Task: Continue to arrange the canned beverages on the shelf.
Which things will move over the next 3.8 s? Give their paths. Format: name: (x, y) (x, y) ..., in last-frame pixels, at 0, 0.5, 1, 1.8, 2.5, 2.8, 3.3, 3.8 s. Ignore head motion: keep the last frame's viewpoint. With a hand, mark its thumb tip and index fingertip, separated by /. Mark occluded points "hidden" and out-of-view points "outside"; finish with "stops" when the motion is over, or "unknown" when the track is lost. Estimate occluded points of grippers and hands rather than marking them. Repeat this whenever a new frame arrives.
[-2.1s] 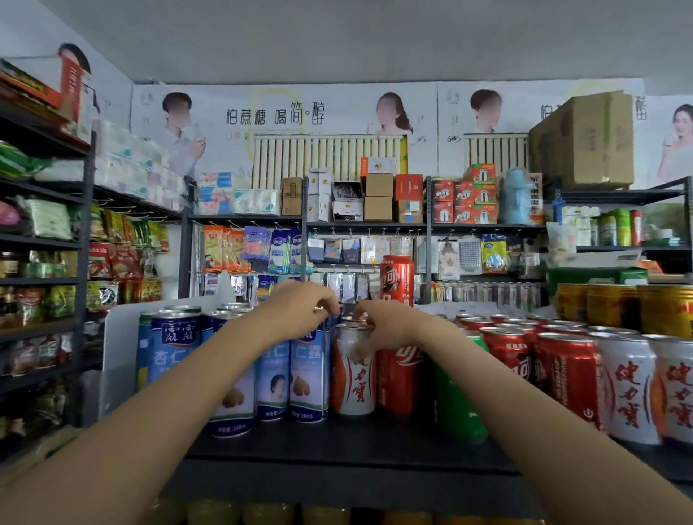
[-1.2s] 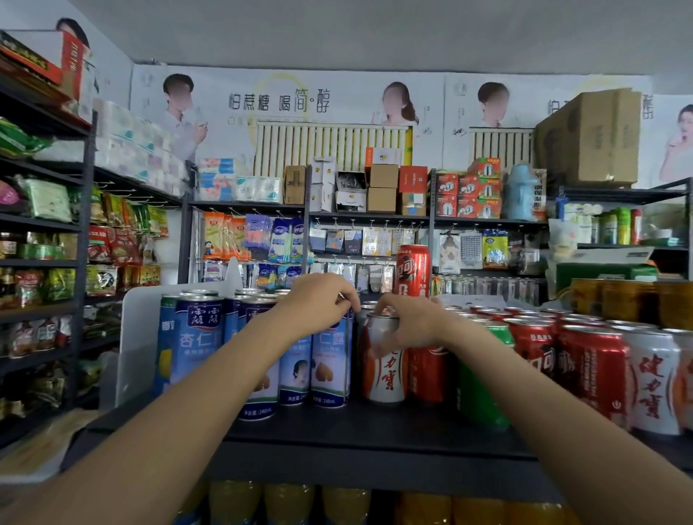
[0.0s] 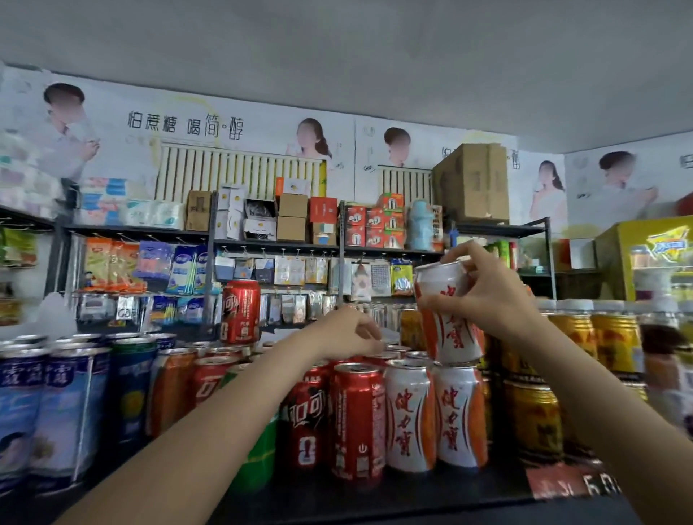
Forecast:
white and orange Jianlibao can: (449, 312) (379, 301) (155, 314) (147, 412) (141, 404) stops
red Coca-Cola can: (214, 384) (214, 384) (214, 384) (204, 413) (431, 322) (493, 381) (449, 403) (418, 420)
white and orange Jianlibao can: (410, 415) (410, 415) (410, 415) (410, 415) (410, 415) (411, 419) (379, 300) (262, 317)
left hand: (390, 344)/(385, 338) (388, 315)/(363, 280) (176, 317)/(171, 267) (169, 407)/(142, 371) (377, 342)/(363, 334) (450, 386)/(414, 380) (411, 254)/(373, 269) (296, 272)/(265, 276)
right hand: (416, 298)/(440, 258) (355, 284)/(378, 243) (185, 295)/(192, 283) (181, 400)/(207, 352) (398, 300)/(409, 263) (469, 364)/(470, 320) (427, 387)/(436, 346) (356, 312)/(365, 304)

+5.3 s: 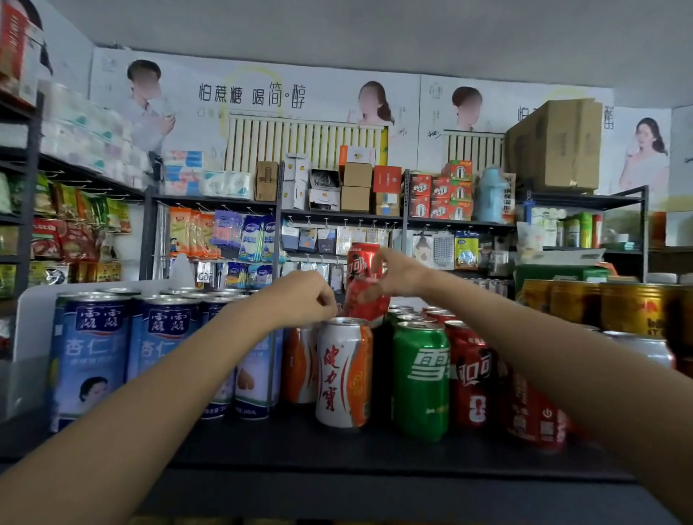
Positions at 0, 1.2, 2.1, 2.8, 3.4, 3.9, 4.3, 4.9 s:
white and orange Jianlibao can: (646, 355) (638, 394) (533, 261) (424, 269) (357, 363) (350, 373) (353, 367) (353, 367)
red Coca-Cola can with white ribbon: (366, 301) outside (653, 381) stops
left hand: (336, 308)/(338, 314) (685, 351)/(606, 341) (570, 211)/(532, 230) (352, 329)/(362, 300) (328, 299)/(338, 289) (321, 348)/(333, 320) (339, 294)/(354, 282) (336, 283)/(351, 269)
right hand: (358, 297)/(366, 271) outside (614, 325)/(623, 297) (428, 269)/(414, 222) (348, 359)/(349, 306) (348, 390)/(342, 314) (365, 277)/(363, 235) (354, 256)/(372, 232)

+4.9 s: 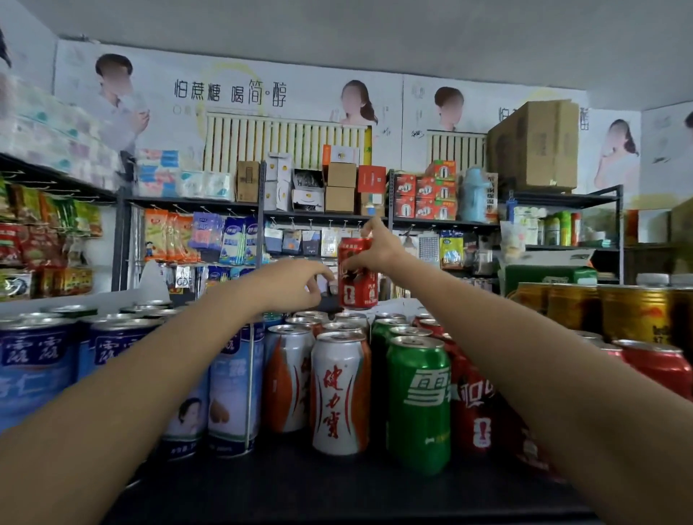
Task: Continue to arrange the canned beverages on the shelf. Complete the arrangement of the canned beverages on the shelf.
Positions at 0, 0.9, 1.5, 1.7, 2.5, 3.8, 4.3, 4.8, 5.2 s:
white and orange Jianlibao can: (340, 392) (340, 392) (340, 392) (340, 392) hidden (350, 396) (356, 396) (348, 397) (348, 397)
red Coca-Cola can with black lettering: (357, 273) outside outside outside (603, 396) (634, 393) stops
white and orange Jianlibao can: hidden hidden hidden (595, 316) (665, 294) (277, 421) (282, 414) (284, 416) (289, 406)
left hand: (322, 295)/(337, 278) (620, 333)/(579, 327) (609, 332)/(568, 309) (627, 276)/(561, 230) outside/(619, 183) (324, 379)/(302, 333) (318, 412)/(307, 323) (324, 353)/(311, 337) (337, 319)/(345, 324)
right hand: (341, 263)/(360, 237) outside outside outside (624, 384)/(636, 332) (322, 383)/(342, 332) (325, 363)/(350, 331) (380, 356)/(366, 311) (430, 323)/(419, 317)

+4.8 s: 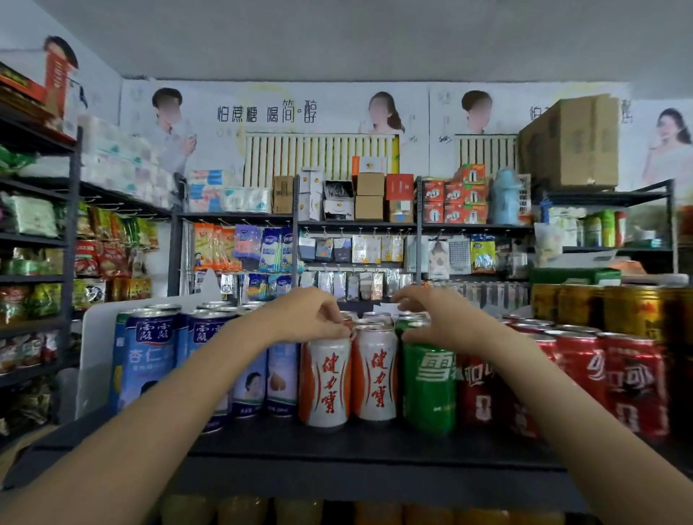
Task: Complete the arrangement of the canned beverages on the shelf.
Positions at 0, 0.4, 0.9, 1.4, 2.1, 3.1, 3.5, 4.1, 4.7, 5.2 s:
white and orange Jianlibao can: (375, 373) (375, 373) (375, 373) (378, 370) hidden (395, 360) stops
white and orange Jianlibao can: (325, 381) (328, 374) (328, 374) (328, 374) (363, 374) stops
blue can with yellow fruit picture: hidden hidden hidden hidden hidden hidden hidden hidden (281, 239) (107, 260)
left hand: (354, 334)/(344, 323) (364, 311)/(371, 315) (350, 310)/(379, 308) (330, 317)/(341, 320) (377, 346)/(387, 324) (233, 289)/(248, 290) (247, 294)/(273, 304) (243, 295)/(269, 307) (284, 233)/(272, 210) (108, 250)/(130, 229)
right hand: (397, 337)/(387, 303) (440, 313)/(432, 309) (447, 312)/(421, 322) (367, 350)/(359, 321) (374, 319)/(368, 315) (303, 310)/(308, 300) (297, 310)/(293, 302) (295, 307)/(299, 305) (259, 186)/(274, 186) (78, 216)/(103, 197)

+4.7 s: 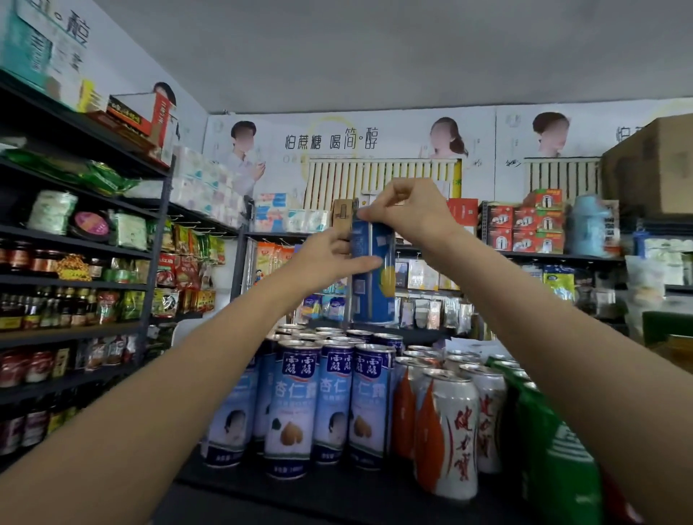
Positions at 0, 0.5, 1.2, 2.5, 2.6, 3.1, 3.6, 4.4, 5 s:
blue can with yellow fruit picture: (374, 267) (193, 280) (142, 385) (221, 398) stops
blue almond milk can with portrait: (231, 417) (231, 417) (222, 381) (405, 421) (405, 421) (405, 421) (405, 421) (405, 421) (389, 421)
left hand: (380, 262)/(363, 236) (210, 272)/(229, 251) (166, 368)/(182, 351) (295, 327)/(282, 307) (330, 314)/(323, 314) (345, 339)/(340, 334) (341, 338)/(345, 335) (338, 337)/(341, 336) (349, 336)/(361, 336)
right hand: (356, 210)/(375, 211) (188, 237)/(211, 219) (205, 342)/(220, 320) (355, 333)/(372, 328) (362, 327)/(367, 323) (373, 348)/(357, 348) (368, 330)/(359, 326) (372, 353)/(364, 328) (383, 359)/(365, 351)

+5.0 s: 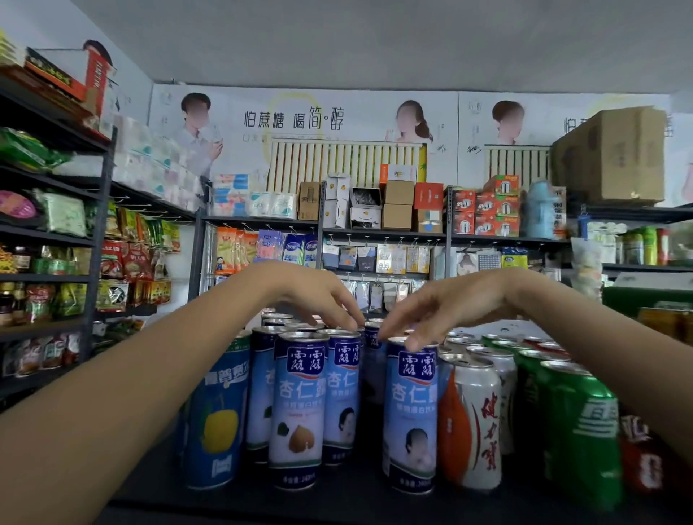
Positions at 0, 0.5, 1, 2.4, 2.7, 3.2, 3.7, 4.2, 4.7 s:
white and orange Jianlibao can: hidden (421, 395) (421, 394) (422, 402) (437, 388) (435, 398) hidden hidden hidden
white and orange Jianlibao can: (470, 424) (470, 424) (470, 424) (498, 422) (503, 424) (461, 420) (443, 422) (443, 423) (451, 433)
blue almond milk can with portrait: (412, 415) (382, 386) (383, 389) hidden (385, 386) stops
left hand: (357, 325)/(367, 324) (362, 333)/(365, 332) (400, 350)/(409, 331) (440, 367)/(431, 338) (454, 355)/(443, 326) (437, 337)/(440, 324) (462, 355)/(461, 361) (473, 363)/(459, 372) (528, 358)/(520, 337)
right hand: (403, 348)/(377, 340) (364, 362)/(360, 318) (414, 358)/(414, 347) (507, 404)/(489, 361) (508, 420)/(504, 368) (462, 409)/(459, 361) (557, 385)/(552, 366) (529, 394)/(575, 340) (564, 419)/(576, 335)

